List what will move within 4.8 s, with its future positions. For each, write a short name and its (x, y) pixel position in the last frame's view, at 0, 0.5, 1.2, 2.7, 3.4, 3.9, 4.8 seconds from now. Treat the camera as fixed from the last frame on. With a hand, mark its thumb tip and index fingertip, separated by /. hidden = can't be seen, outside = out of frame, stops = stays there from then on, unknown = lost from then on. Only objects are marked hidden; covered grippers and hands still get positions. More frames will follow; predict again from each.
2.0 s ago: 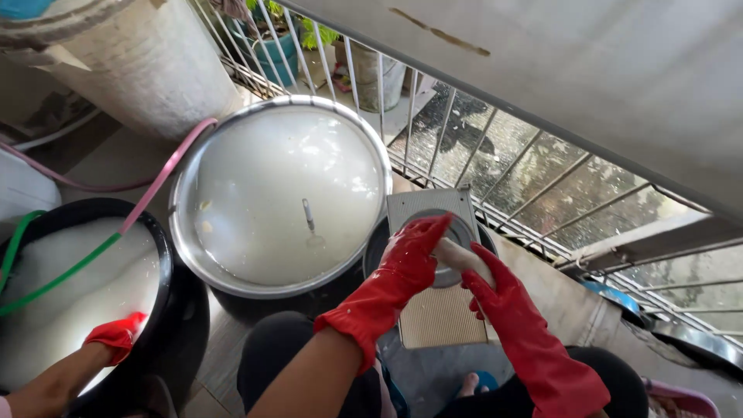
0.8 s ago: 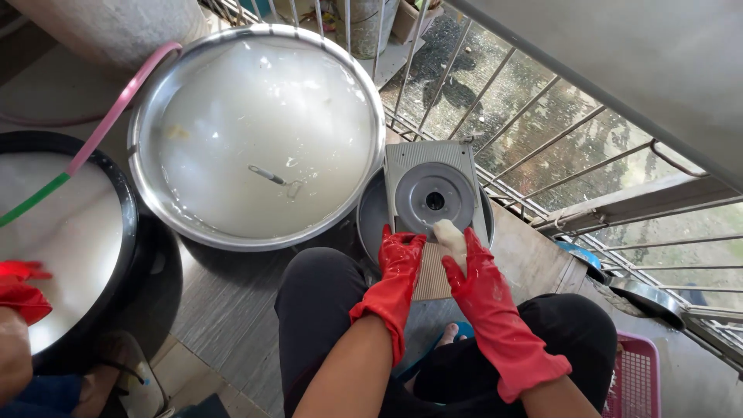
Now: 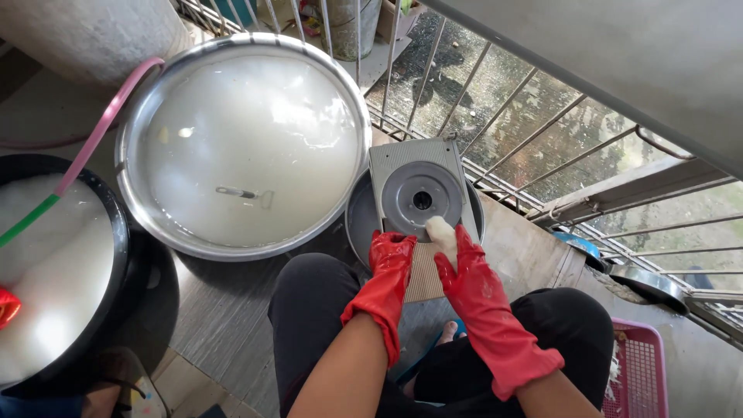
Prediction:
peeled white cassava piece: (445, 238) (446, 257) (447, 257) (440, 258) (435, 243) (438, 264) (438, 246)
right hand: (438, 259)/(461, 231) (437, 273)/(461, 247) (440, 279)/(464, 247) (434, 279)/(456, 247) (425, 261)/(448, 240) (428, 281)/(454, 253) (432, 268)/(454, 241)

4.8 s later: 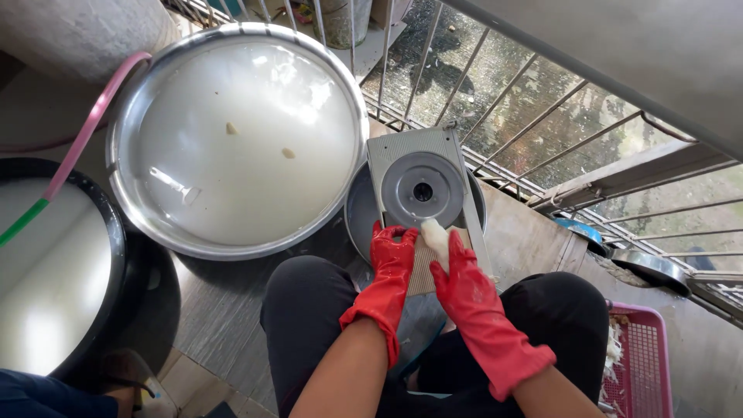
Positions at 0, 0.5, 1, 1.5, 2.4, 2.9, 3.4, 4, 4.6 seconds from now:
peeled white cassava piece: (438, 240) (436, 222) (436, 224) (437, 241) (437, 256) (440, 255) (437, 221) (439, 242) (444, 243)
right hand: (433, 263)/(454, 235) (428, 244)/(448, 222) (428, 242)/(449, 222) (428, 263)/(451, 238) (429, 277)/(452, 243) (429, 278)/(454, 254) (430, 247)/(453, 235) (436, 265)/(456, 244) (443, 271)/(463, 246)

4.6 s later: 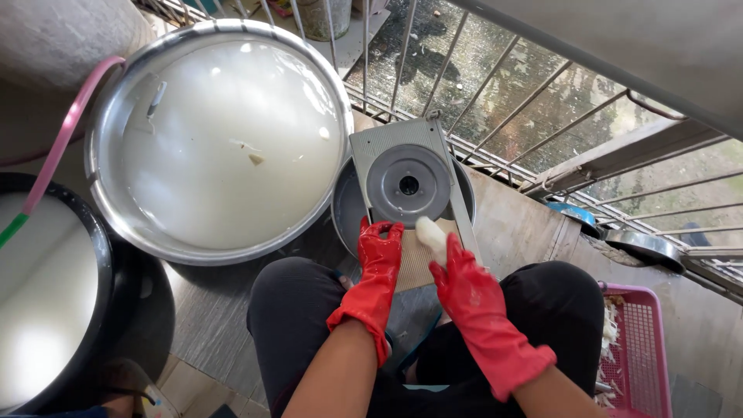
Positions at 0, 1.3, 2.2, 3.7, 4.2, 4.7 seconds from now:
right hand: (432, 265)/(452, 239) (438, 265)/(457, 238) (437, 259)/(452, 230) (418, 247)/(441, 234) (427, 267)/(446, 240) (427, 265)/(447, 245)

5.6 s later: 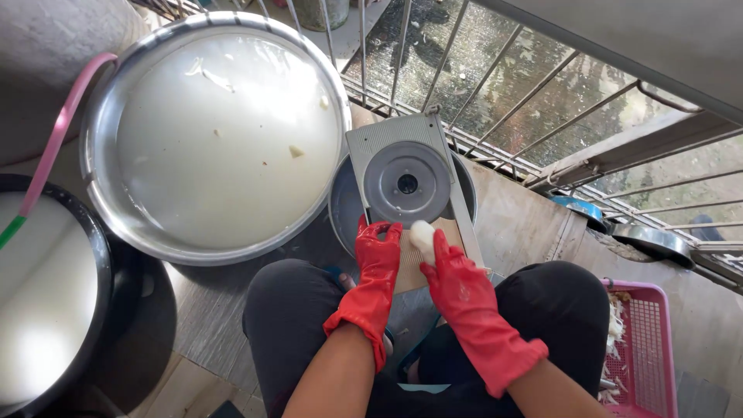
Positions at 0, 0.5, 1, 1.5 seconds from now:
peeled white cassava piece: (425, 238) (415, 220) (419, 205) (416, 209)
right hand: (411, 247)/(430, 234) (410, 240)/(432, 239) (413, 227)/(431, 214) (415, 235)/(432, 203)

